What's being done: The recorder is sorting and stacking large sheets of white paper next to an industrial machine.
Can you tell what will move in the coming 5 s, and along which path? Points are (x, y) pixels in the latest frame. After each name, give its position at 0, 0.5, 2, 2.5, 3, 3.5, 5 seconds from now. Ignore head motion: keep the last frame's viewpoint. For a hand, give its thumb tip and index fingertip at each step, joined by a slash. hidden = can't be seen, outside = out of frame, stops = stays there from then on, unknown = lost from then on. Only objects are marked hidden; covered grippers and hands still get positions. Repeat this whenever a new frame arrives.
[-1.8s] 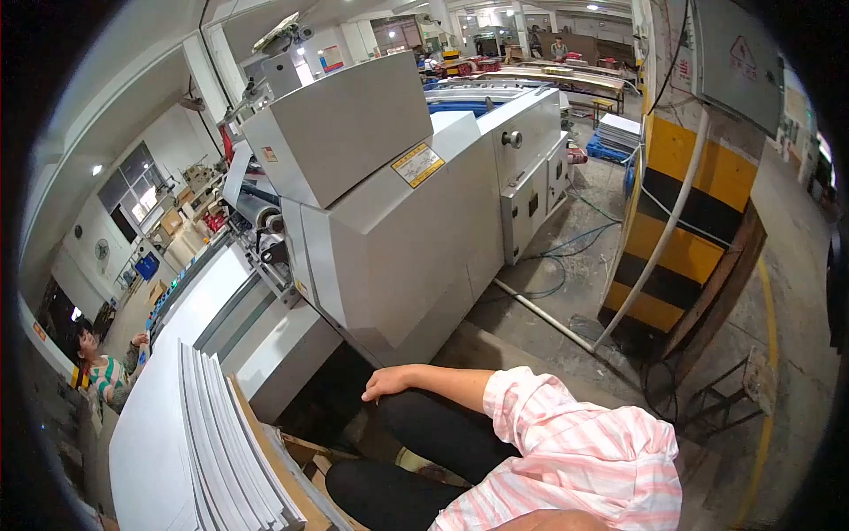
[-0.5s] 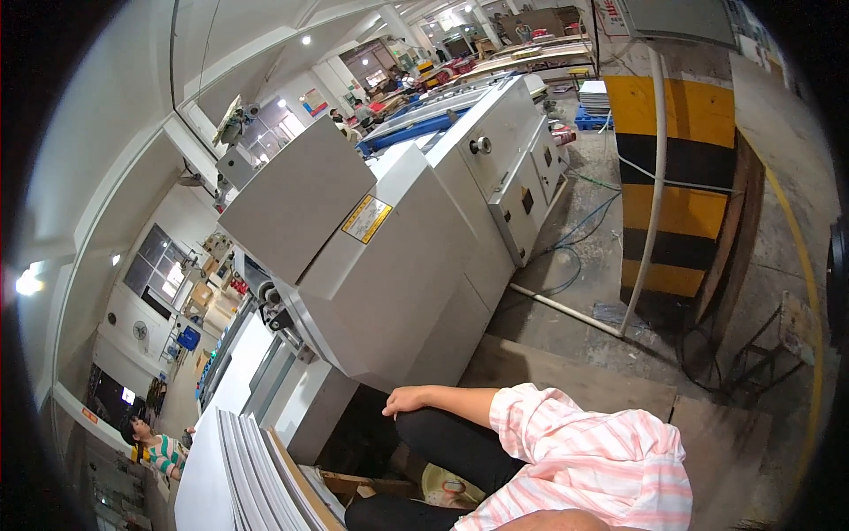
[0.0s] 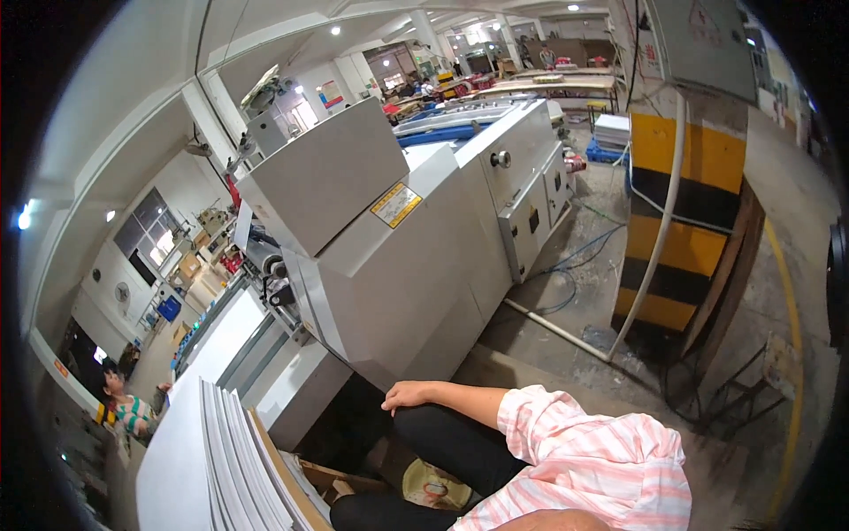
bunch of large white paper sheets: (175, 458) (175, 458) (175, 458) (164, 493) (161, 527) stops
right hand: (383, 407)/(388, 411) (371, 413)/(378, 415) (339, 439)/(347, 435) (256, 455)/(254, 455) (216, 517)/(205, 517) outside/(215, 526) outside/(213, 521)

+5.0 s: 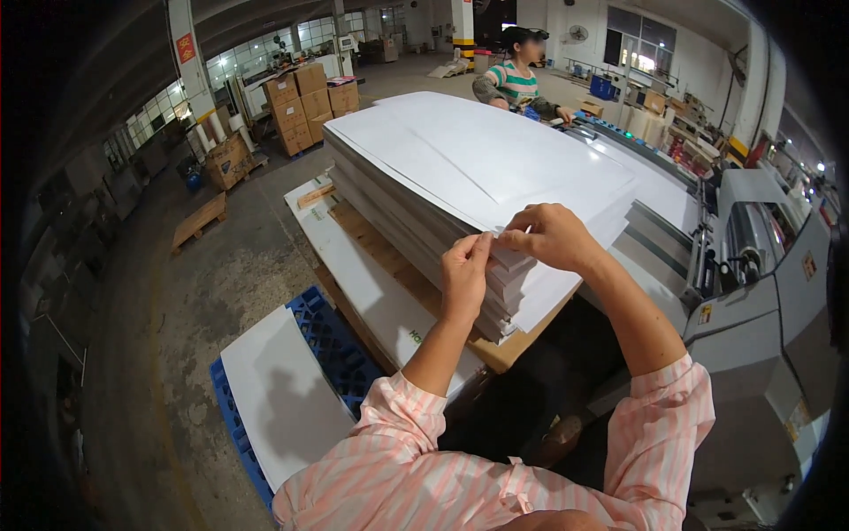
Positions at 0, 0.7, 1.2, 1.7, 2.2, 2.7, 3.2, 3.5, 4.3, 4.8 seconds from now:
bunch of large white paper sheets: (467, 155) (465, 136) (446, 149) (454, 155) (466, 156) (479, 145) (469, 154) (467, 137) (466, 158) (470, 159)
left hand: (486, 235)/(497, 243) (503, 247)/(504, 257) (496, 244)/(495, 229) (472, 241)/(447, 223) (472, 242)/(456, 226) (482, 234)/(455, 222) (487, 248)/(489, 255) (489, 239)/(493, 229) (458, 240)/(442, 223) (469, 241)/(455, 229)
right hand: (504, 237)/(513, 237) (546, 156)/(532, 172) (510, 230)/(503, 218) (516, 239)/(507, 229) (503, 233)/(510, 236) (512, 214)/(510, 211) (516, 232)/(511, 224) (527, 191)/(516, 204) (520, 243)/(511, 232) (500, 239)/(506, 239)

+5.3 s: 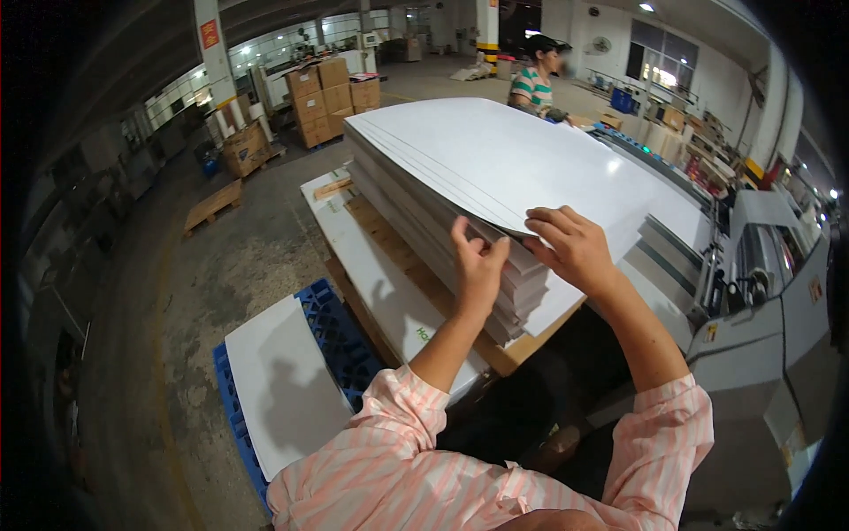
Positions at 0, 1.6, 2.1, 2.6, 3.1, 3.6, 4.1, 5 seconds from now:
bunch of large white paper sheets: (488, 159) (493, 133) (486, 165) (488, 164) (488, 158) (511, 135) (490, 159) (493, 161)
left hand: (504, 239)/(470, 220) (512, 251)/(511, 238) (476, 239)/(463, 225) (492, 246)/(469, 229) (499, 242)/(504, 257) (508, 245)/(504, 262) (500, 239)/(506, 237) (496, 247)/(474, 224)
right hand: (533, 242)/(533, 227) (549, 181)/(543, 182) (529, 241)/(534, 242) (515, 241)/(525, 242) (534, 246)/(534, 233) (573, 149)/(553, 168) (526, 245)/(519, 221) (537, 246)/(527, 237)

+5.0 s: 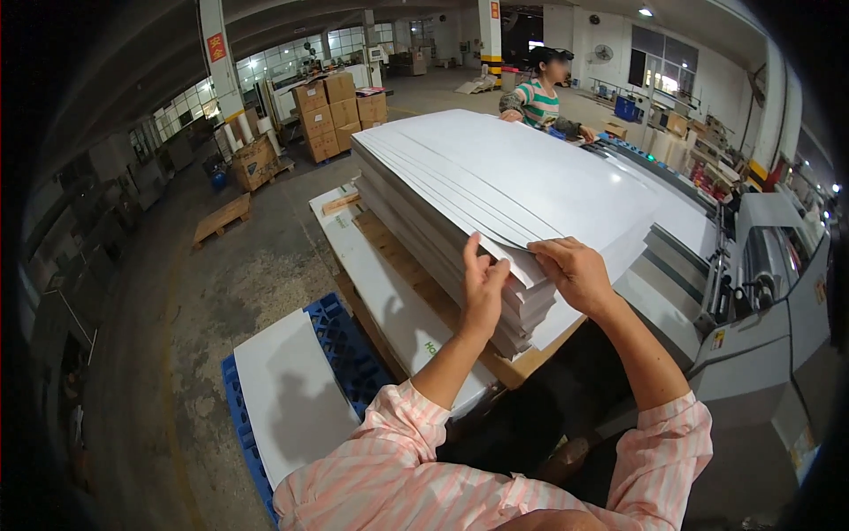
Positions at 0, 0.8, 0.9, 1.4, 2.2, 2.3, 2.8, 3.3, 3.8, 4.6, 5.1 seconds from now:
bunch of large white paper sheets: (497, 175) (500, 173) (499, 170) (504, 153) (500, 159) (496, 147) (498, 174) (496, 174) (501, 173) (494, 145) (497, 174)
left hand: (502, 260)/(480, 237) (498, 259)/(492, 242) (498, 258)/(490, 240) (504, 249)/(510, 264) (514, 262)/(512, 246) (515, 267)/(514, 250) (505, 260)/(496, 240) (494, 251)/(489, 242) (500, 248)/(482, 239) (508, 259)/(514, 272) (512, 263)/(518, 267)
right hand: (542, 259)/(532, 249) (519, 256)/(534, 258) (521, 252)/(534, 252) (548, 186)/(536, 191) (545, 214)/(540, 218) (563, 181)/(548, 198) (543, 257)/(530, 240) (530, 261)/(534, 254) (529, 240)/(535, 252) (558, 176)/(549, 191) (533, 259)/(528, 245)

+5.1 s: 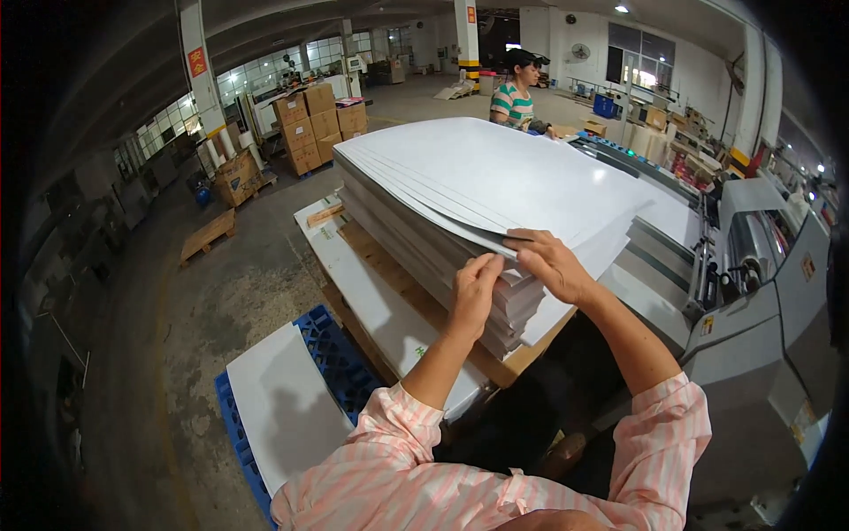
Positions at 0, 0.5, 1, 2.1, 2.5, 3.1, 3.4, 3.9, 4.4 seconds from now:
bunch of large white paper sheets: (480, 177) (479, 170) (478, 174) (480, 148) (465, 177) (471, 185) (469, 190) (474, 188) (475, 187)
left hand: (499, 263)/(505, 267) (504, 268)/(497, 251) (484, 254)/(477, 243) (492, 253)/(501, 264) (497, 257)/(504, 267) (497, 252)/(509, 261) (500, 254)/(506, 268) stops
right hand: (520, 257)/(514, 244) (523, 236)/(520, 233) (533, 260)/(514, 249) (545, 173)/(535, 192) (516, 256)/(515, 247) (518, 262)/(514, 252) (545, 248)/(535, 242) (515, 239)/(512, 240) (510, 249)/(505, 249)

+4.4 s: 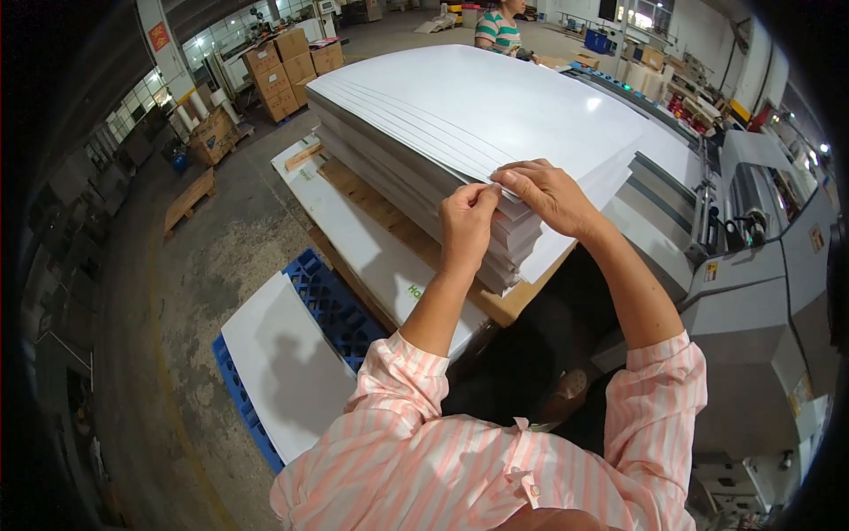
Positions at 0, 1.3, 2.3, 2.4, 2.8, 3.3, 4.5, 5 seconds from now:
bunch of large white paper sheets: (464, 109) (569, 122) (622, 146) stops
left hand: (494, 185)/(500, 197) (464, 182)/(471, 181) (462, 183)/(466, 184) (459, 207)/(477, 200) (442, 161)/(447, 165) (432, 140)/(429, 141) (428, 129)/(428, 128) (454, 127)/(451, 130)
right hand: (507, 177)/(500, 178) (640, 290)/(643, 283) (644, 434)/(639, 435) (643, 434)/(642, 433) (649, 434)/(646, 430) (643, 420)/(638, 416) (638, 389)/(634, 389) (638, 392)/(634, 396)

